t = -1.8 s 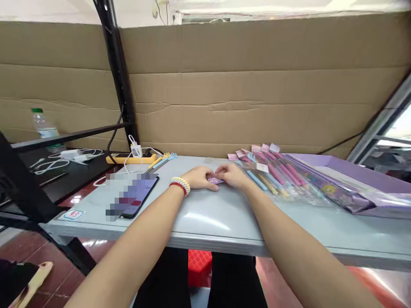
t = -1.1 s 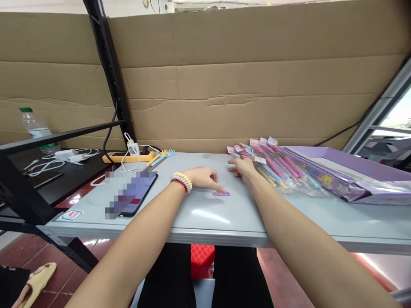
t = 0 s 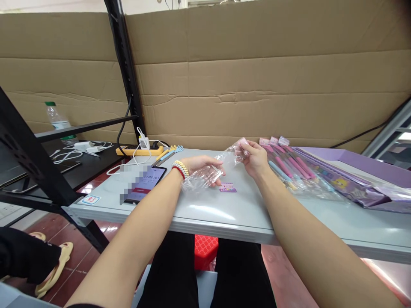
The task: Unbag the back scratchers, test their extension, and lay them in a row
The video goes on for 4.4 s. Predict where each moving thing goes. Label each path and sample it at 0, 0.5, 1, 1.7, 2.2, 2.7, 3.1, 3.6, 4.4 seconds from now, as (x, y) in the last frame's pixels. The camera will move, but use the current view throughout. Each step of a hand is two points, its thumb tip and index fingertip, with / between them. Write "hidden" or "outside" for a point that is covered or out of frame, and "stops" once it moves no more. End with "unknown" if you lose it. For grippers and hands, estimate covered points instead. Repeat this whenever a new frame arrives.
pink label card: (242, 144) (224, 158) (220, 165) (214, 165) (219, 161) (216, 163) (216, 164) (237, 145) (226, 186)
empty clear plastic bag: (212, 171) (225, 221) (201, 214) (197, 215) (196, 207) (194, 205) (196, 205) (192, 199) (199, 194)
left hand: (225, 163)/(223, 176) (224, 169)/(223, 163) (215, 168)/(216, 167) (216, 153)/(210, 160) (225, 167)/(220, 159) (222, 171)/(218, 160) (219, 171)/(217, 161) (212, 166)/(212, 158) (212, 161)/(209, 153)
right hand: (239, 143)/(242, 143) (219, 163)/(221, 156) (224, 160)/(224, 154) (219, 164)/(220, 164) (222, 160)/(226, 161) (219, 163)/(220, 165) (219, 165)/(218, 167) (235, 149)/(238, 149) (230, 187)/(225, 178)

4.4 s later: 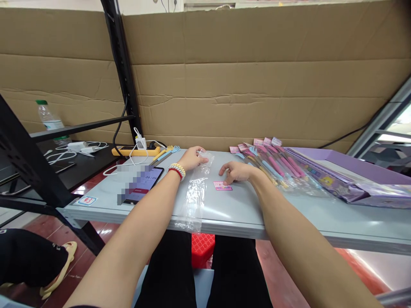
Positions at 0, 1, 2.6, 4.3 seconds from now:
empty clear plastic bag: (196, 193) (203, 156) (351, 174) (354, 179)
right hand: (226, 186)/(221, 178) (222, 174)/(221, 172) (356, 167)/(366, 171) unknown

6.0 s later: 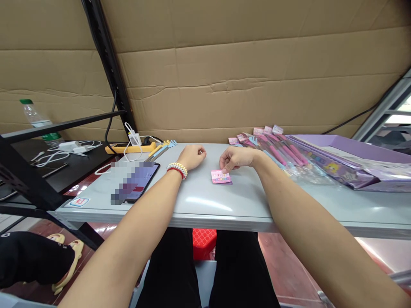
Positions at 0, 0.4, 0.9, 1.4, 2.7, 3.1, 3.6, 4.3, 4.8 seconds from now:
purple label card: (223, 182) (223, 182) (223, 182) (216, 169) (211, 171) (211, 171) (214, 171) hidden hidden
pink label card: (220, 176) (223, 179) (222, 179) (215, 166) (211, 170) (211, 170) (213, 164) (216, 169) (218, 174)
blue telescopic back scratcher: (252, 156) (252, 156) (252, 156) (252, 156) (252, 156) (252, 156) (252, 156) (249, 162) (248, 164)
clear bag with pink header: (249, 153) (249, 153) (249, 153) (249, 153) (249, 153) (249, 153) (249, 153) (239, 147) (243, 158)
left hand: (204, 153)/(205, 156) (204, 154)/(206, 156) (205, 154)/(206, 156) (192, 157)/(188, 156) (181, 156)/(171, 153) (181, 156)/(171, 154) (213, 148)/(212, 160) (214, 170)/(213, 168) (217, 165)/(212, 166)
right hand: (222, 176)/(224, 171) (225, 181)/(227, 174) (222, 189)/(224, 176) (213, 173)/(213, 166) (213, 175)/(209, 170) (213, 176)/(210, 170) (211, 170)/(214, 167) (235, 155)/(236, 152) (240, 158)/(245, 155)

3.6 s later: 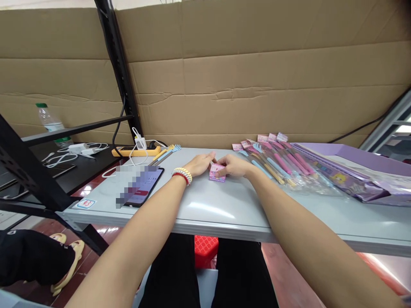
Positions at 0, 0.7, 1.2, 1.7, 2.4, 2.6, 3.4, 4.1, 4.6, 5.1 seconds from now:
pink label card: (217, 171) (220, 176) (222, 181) stops
blue telescopic back scratcher: (256, 164) (253, 169) (251, 171) (219, 155) (203, 137) (198, 135) (196, 128) (195, 134) (195, 143) (209, 148)
clear bag with pink header: (253, 162) (243, 154) (247, 165) (217, 152) (203, 136) (195, 130) (190, 121) (189, 127) (181, 133) (181, 134)
left hand: (217, 155)/(216, 166) (218, 176)/(216, 174) (221, 171)/(216, 172) (219, 151)/(215, 166) (210, 138)/(209, 150) (203, 133)/(207, 147) unknown
right hand: (215, 177)/(218, 174) (239, 162)/(240, 159) (244, 165)/(248, 162) (218, 154)/(220, 157) (213, 155)/(215, 156) (209, 162)/(212, 165) (210, 156)/(215, 162) (211, 150)/(212, 161) (216, 160)/(218, 162) (220, 158)/(222, 159)

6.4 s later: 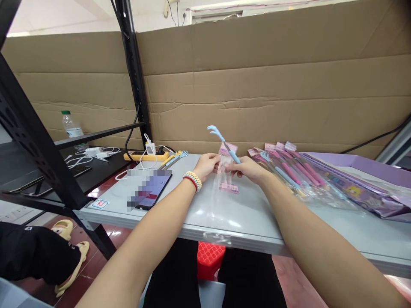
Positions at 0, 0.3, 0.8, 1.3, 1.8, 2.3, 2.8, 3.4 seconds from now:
blue telescopic back scratcher: (226, 145) (242, 138) (215, 154) (208, 142) (224, 159) (226, 160) stops
clear bag with pink header: (222, 195) (228, 187) (232, 182) stops
left hand: (221, 156)/(221, 159) (220, 156)/(214, 155) (220, 153)/(220, 159) (208, 145)/(213, 145) (223, 163)/(228, 161) (226, 161)/(226, 165) (232, 163)/(229, 164) (227, 160)/(226, 166)
right hand: (224, 165)/(231, 168) (232, 164)/(244, 164) (220, 166)/(231, 174) (223, 152)/(226, 160) (226, 154)/(227, 157) (224, 153)/(228, 164) (226, 154)/(234, 163) (226, 155)/(233, 165)

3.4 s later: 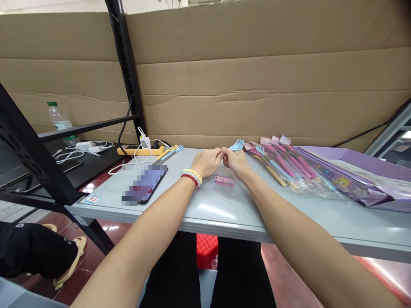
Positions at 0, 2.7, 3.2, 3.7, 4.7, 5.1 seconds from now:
blue telescopic back scratcher: (224, 152) (247, 149) (248, 152) (251, 150) (233, 146) (218, 146)
left hand: (222, 153)/(222, 159) (179, 148)/(180, 146) (178, 145)/(177, 145) (178, 148)/(174, 146) (206, 149)/(202, 150) (201, 153)/(198, 154)
right hand: (221, 149)/(228, 158) (358, 147)/(344, 148) (378, 151)/(351, 154) (403, 157)/(367, 156) (279, 133)/(278, 139) (244, 130)/(243, 135)

